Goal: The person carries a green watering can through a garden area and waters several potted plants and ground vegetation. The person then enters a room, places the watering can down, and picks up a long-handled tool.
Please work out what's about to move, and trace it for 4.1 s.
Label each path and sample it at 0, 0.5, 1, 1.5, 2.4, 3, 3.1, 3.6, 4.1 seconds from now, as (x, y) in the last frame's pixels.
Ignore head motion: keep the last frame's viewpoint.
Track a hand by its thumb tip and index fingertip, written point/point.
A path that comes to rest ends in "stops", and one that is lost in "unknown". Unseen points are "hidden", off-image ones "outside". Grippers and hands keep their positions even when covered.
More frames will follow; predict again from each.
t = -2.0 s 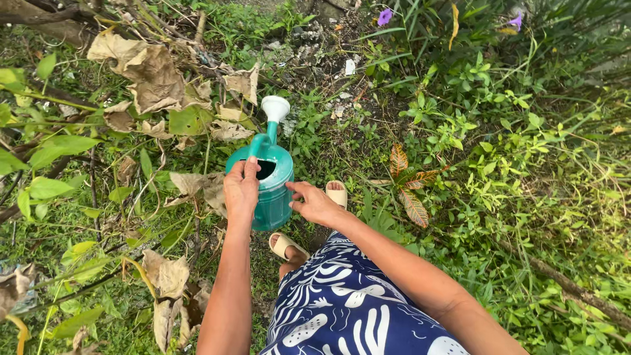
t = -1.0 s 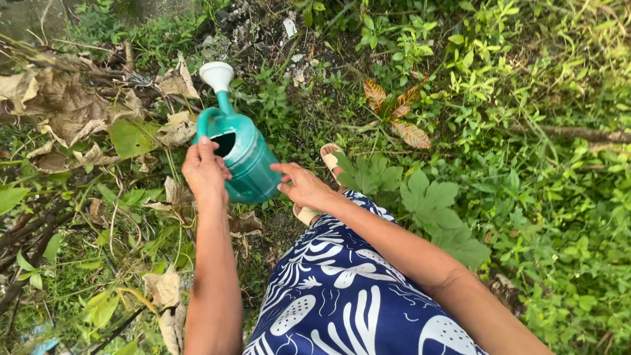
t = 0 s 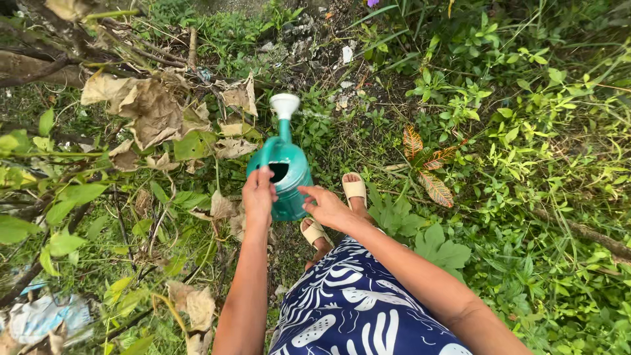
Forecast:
green watering can with white sprinkler head: (282, 177) (259, 191) (272, 182) (267, 183) (250, 150) (258, 146) (259, 149) (266, 151) (286, 124)
left hand: (264, 168)/(272, 174) (216, 190)/(230, 194) (225, 178)/(238, 183) (228, 173)/(240, 180) (210, 116)/(221, 129) (225, 110)/(232, 127) (227, 112)/(233, 129) (239, 114)/(242, 129) (270, 85)/(267, 99)
right hand: (305, 206)/(299, 188) (304, 209)/(298, 192) (315, 206)/(308, 190) (313, 206)/(305, 190) (323, 204)/(315, 189) (288, 181)/(282, 148) (287, 183)/(280, 150) (290, 184)/(287, 153) (300, 173)/(301, 137)

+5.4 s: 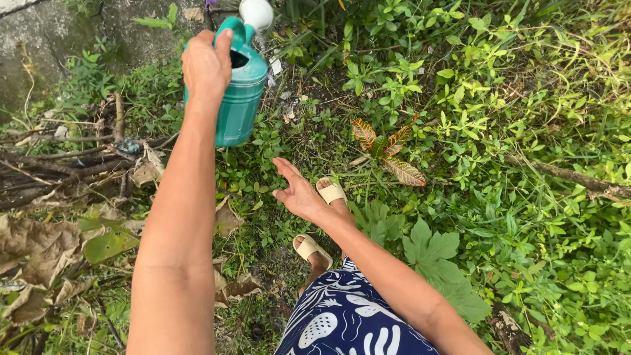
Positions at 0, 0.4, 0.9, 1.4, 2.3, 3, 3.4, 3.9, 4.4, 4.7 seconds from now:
green watering can with white sprinkler head: (237, 91) (233, 100) (220, 183) (237, 223) (205, 311) outside outside outside outside outside
left hand: (228, 33)/(218, 43) (220, 42)/(210, 49) (187, 142)/(185, 152) (193, 193)/(195, 199) (181, 315)/(196, 299) outside outside outside outside outside
right hand: (276, 194)/(274, 158) (271, 202)/(265, 167) (254, 205)/(244, 172) (239, 197)/(228, 172) (240, 261)/(215, 231) outside outside outside outside outside

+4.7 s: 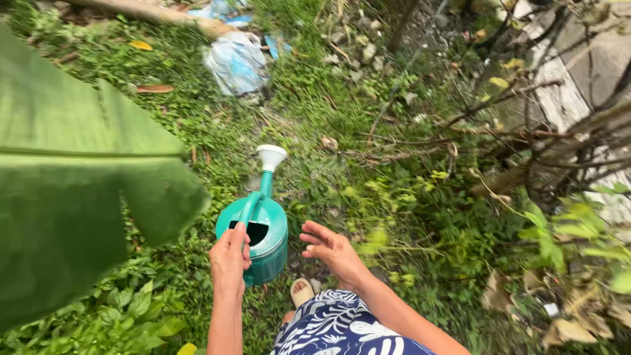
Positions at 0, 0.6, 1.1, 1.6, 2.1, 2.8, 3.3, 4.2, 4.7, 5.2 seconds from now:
green watering can with white sprinkler head: (254, 235) (226, 204) (198, 123) (202, 74) (267, 31) (299, 74) (314, 81) (314, 88) (321, 84) (319, 93)
left hand: (240, 226)/(247, 243) (197, 194)/(208, 206) (171, 113)/(181, 127) (172, 50)/(179, 63) (260, 8)/(254, 17) (303, 50)/(293, 56) (324, 61)/(313, 63) (326, 76)/(315, 75) (333, 72)/(321, 72) (336, 96)/(326, 97)
right hand: (311, 251)/(307, 226) (247, 206)/(244, 181) (225, 134)/(224, 118) (233, 103)/(234, 88) (231, 32)/(248, 26) (253, 55)/(276, 55) (269, 57)/(291, 63) (272, 62)/(294, 73) (275, 66)/(295, 78) (260, 69)/(283, 80)

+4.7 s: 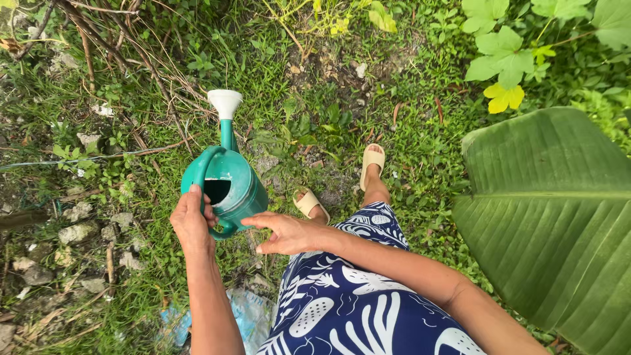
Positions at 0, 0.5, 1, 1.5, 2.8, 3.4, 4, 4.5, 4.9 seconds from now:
green watering can with white sprinkler head: (223, 187) (238, 175) (317, 141) (349, 115) (359, 117) (330, 92) (322, 87) (327, 66) outside
left hand: (193, 187)/(207, 201) (225, 151)/(234, 165) (371, 124)/(355, 133) (420, 120)/(399, 119) (427, 114)/(417, 122) (401, 77)/(395, 79) (385, 81)/(381, 88) (406, 26)/(399, 29) outside
right hand: (261, 250)/(245, 222) (275, 265)/(258, 234) (297, 250)/(282, 221) (322, 225)/(312, 207) (369, 185)/(369, 183) (386, 164)/(379, 137) (388, 145)/(379, 125) (403, 148)/(395, 131) (409, 128)/(400, 113)

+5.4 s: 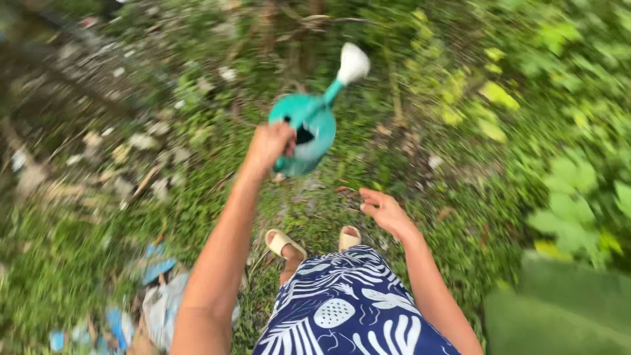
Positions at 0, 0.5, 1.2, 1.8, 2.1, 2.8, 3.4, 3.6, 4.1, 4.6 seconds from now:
green watering can with white sprinkler head: (303, 133) (218, 267) (170, 300) (128, 315) (144, 324) (156, 344) (143, 322) (124, 319) (62, 335) (23, 343)
left hand: (292, 129)/(294, 141) (208, 250)/(210, 260) (160, 299)/(166, 299) (125, 330)/(130, 329) (143, 336)/(148, 336) outside (143, 334)/(148, 334) (124, 331)/(127, 329) (58, 344)/(66, 340) (18, 344)/(29, 338)
right hand: (362, 209)/(361, 192) (254, 229)/(250, 213) (157, 242)/(153, 234) (83, 206)/(76, 209) (76, 211)/(71, 215) (76, 224)/(74, 231) (71, 219)/(68, 226) (62, 224)/(59, 230) outside outside

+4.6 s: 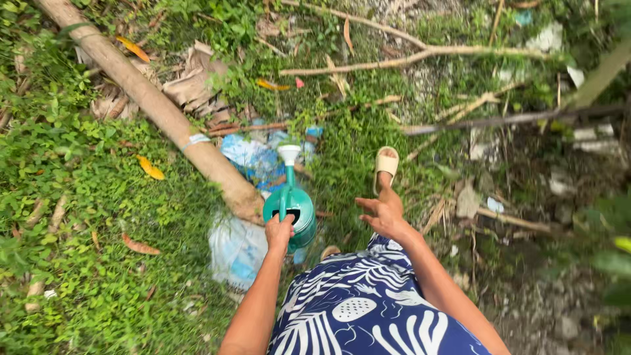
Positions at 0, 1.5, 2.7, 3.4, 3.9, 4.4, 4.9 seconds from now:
green watering can with white sprinkler head: (290, 215) (541, 10) (595, 36) outside outside outside outside
left hand: (291, 215)/(291, 218) (531, 22)/(518, 30) (583, 50)/(579, 61) (615, 157)/(606, 163) (627, 194)/(621, 198) (624, 196)/(625, 201) outside
right hand: (362, 218)/(359, 200) (540, 22)/(560, 20) (602, 18)/(608, 17) outside outside outside outside

